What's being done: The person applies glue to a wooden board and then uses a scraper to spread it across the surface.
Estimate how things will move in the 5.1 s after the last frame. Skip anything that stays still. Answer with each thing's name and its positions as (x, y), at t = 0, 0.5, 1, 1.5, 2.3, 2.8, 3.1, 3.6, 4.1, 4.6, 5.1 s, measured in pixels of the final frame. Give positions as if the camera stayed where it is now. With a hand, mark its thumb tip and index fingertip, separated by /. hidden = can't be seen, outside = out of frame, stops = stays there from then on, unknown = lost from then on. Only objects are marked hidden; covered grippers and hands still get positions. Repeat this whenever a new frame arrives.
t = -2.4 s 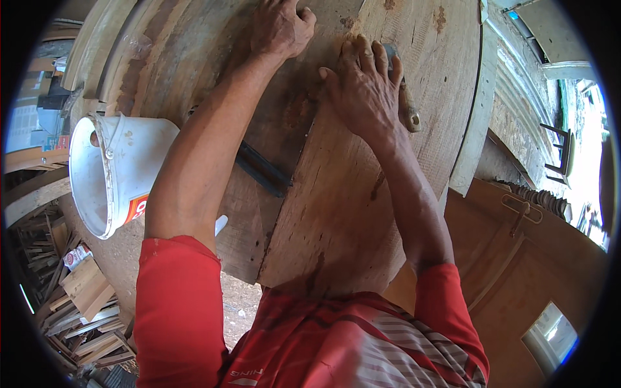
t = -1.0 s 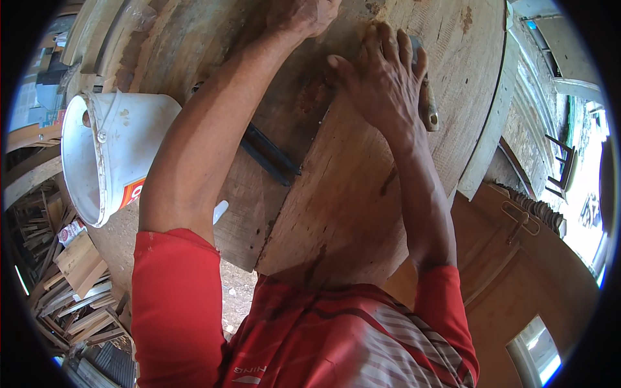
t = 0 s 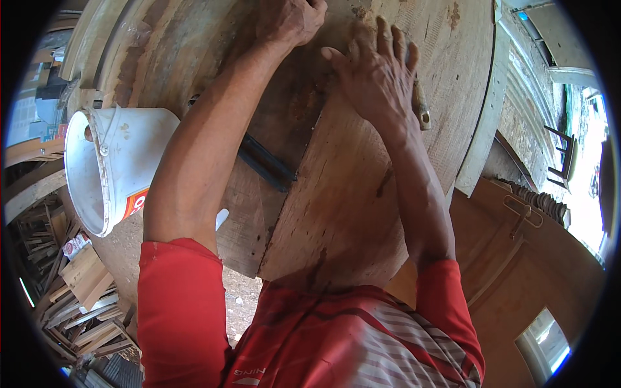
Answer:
metal scraper with wooden handle: (418, 91) (418, 91) (418, 91) (418, 91) (418, 91) (418, 91) (418, 91) (403, 78) (406, 83) stops
right hand: (329, 54)/(363, 20) (336, 51)/(377, 18) (344, 50)/(368, 22) (339, 75)/(364, 41) (337, 61)/(364, 30) (343, 55)/(367, 23) (329, 77)/(346, 39) (393, 87)/(406, 64) (350, 32)/(370, 14) (350, 98)/(366, 63) (411, 107)/(416, 86)

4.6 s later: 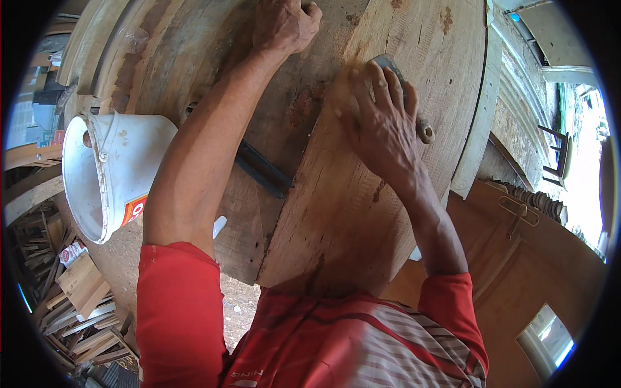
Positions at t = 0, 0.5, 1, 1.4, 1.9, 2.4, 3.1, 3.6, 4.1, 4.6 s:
metal scraper with wooden handle: (404, 92) (402, 93) (383, 36) (354, 93) (372, 39) (384, 61) (353, 121) (373, 67) (353, 124) (420, 190)
left hand: (309, 2)/outside (314, 2)/outside (311, 0)/outside (320, 1)/outside (328, 1)/outside (326, 2)/outside (324, 3)/outside (324, 5)/outside (322, 2)/outside (309, 7)/outside
right hand: (345, 105)/(361, 71) (406, 113)/(411, 92) (393, 48)/(387, 50) (366, 110)/(373, 120) (393, 55)/(392, 54) (398, 76)/(397, 72) (376, 139)/(379, 141) (391, 86)/(393, 87) (368, 143)/(369, 131) (425, 210)/(428, 188)

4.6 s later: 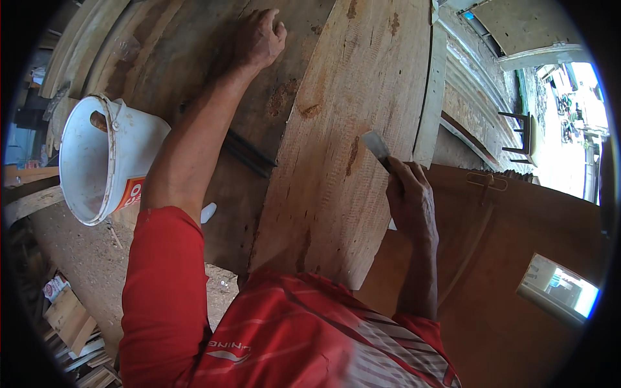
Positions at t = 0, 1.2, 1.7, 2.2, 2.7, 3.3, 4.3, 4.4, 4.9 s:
metal scraper with wooden handle: (385, 159) (362, 193) (349, 196) (348, 206) stops
small white glue bottle: (208, 212) (208, 212) (211, 211) (268, 226) (308, 202) (390, 136) (365, 31) stops
left hand: (281, 23)/(275, 10) (225, 258)/(220, 251) (220, 213)/(203, 196) (274, 235)/(267, 221) (252, 205)/(243, 179) (227, 127)/(199, 103) (223, 122)/(199, 102) stops
right hand: (393, 177)/(393, 158) (371, 205)/(374, 189) (353, 211)/(358, 195) (285, 224)/(289, 193) (304, 206)/(303, 187) (393, 135)/(379, 131) (362, 28)/(359, 37) stops

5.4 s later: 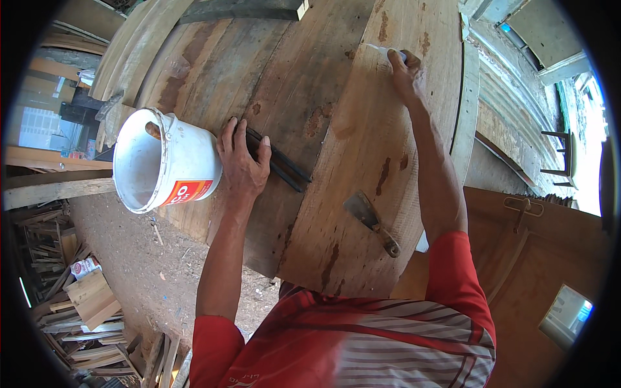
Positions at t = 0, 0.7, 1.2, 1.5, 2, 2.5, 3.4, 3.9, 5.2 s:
small white glue bottle: (392, 54) (391, 57) (394, 57) (393, 59) (390, 60) (391, 64) (389, 65) (389, 66) (388, 72)
right hand: (390, 52)/(392, 62) (390, 56)/(391, 65) (393, 57)/(393, 66) (393, 57)/(392, 63) (390, 59)/(390, 65) (392, 63)/(392, 69) (390, 63)/(390, 71) (389, 64)/(390, 74) (388, 70)/(387, 76)

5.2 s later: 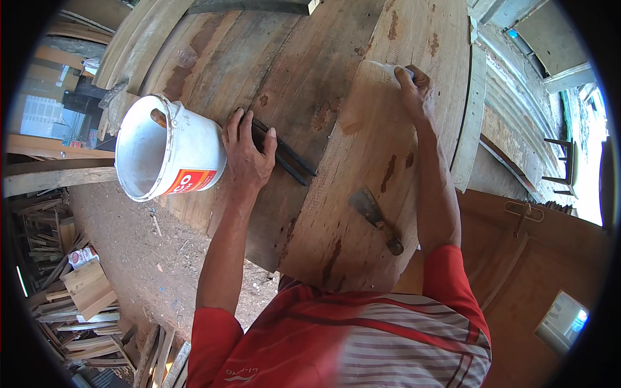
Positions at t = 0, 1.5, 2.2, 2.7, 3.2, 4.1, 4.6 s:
small white glue bottle: (396, 71) (394, 75) (393, 77) (393, 79) (392, 80) stops
right hand: (396, 69)/(395, 75) (395, 73)/(394, 81) (394, 76)/(393, 84) (394, 76)/(395, 86) (394, 77)/(393, 86) (394, 81)/(393, 91) (393, 82)/(394, 92)

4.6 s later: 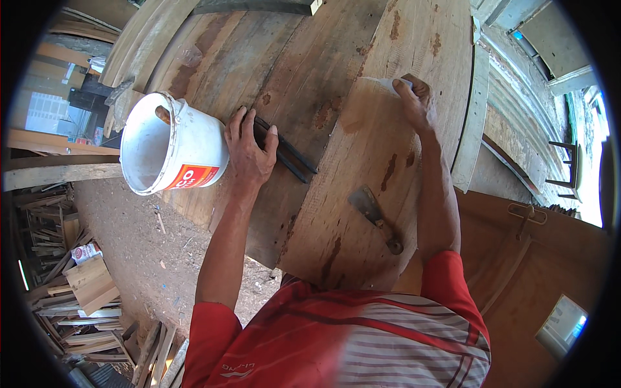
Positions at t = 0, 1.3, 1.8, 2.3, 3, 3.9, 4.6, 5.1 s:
small white glue bottle: (393, 84) (403, 81) (429, 163) (374, 209) (334, 224) (366, 207) (338, 234) (340, 243)
right hand: (394, 82)/(396, 92) (404, 85)/(398, 86) (425, 173)/(433, 161) (371, 220)/(378, 209) (331, 234)/(338, 225) (363, 217)/(373, 208) (331, 240)/(340, 235) (332, 249)/(343, 245)

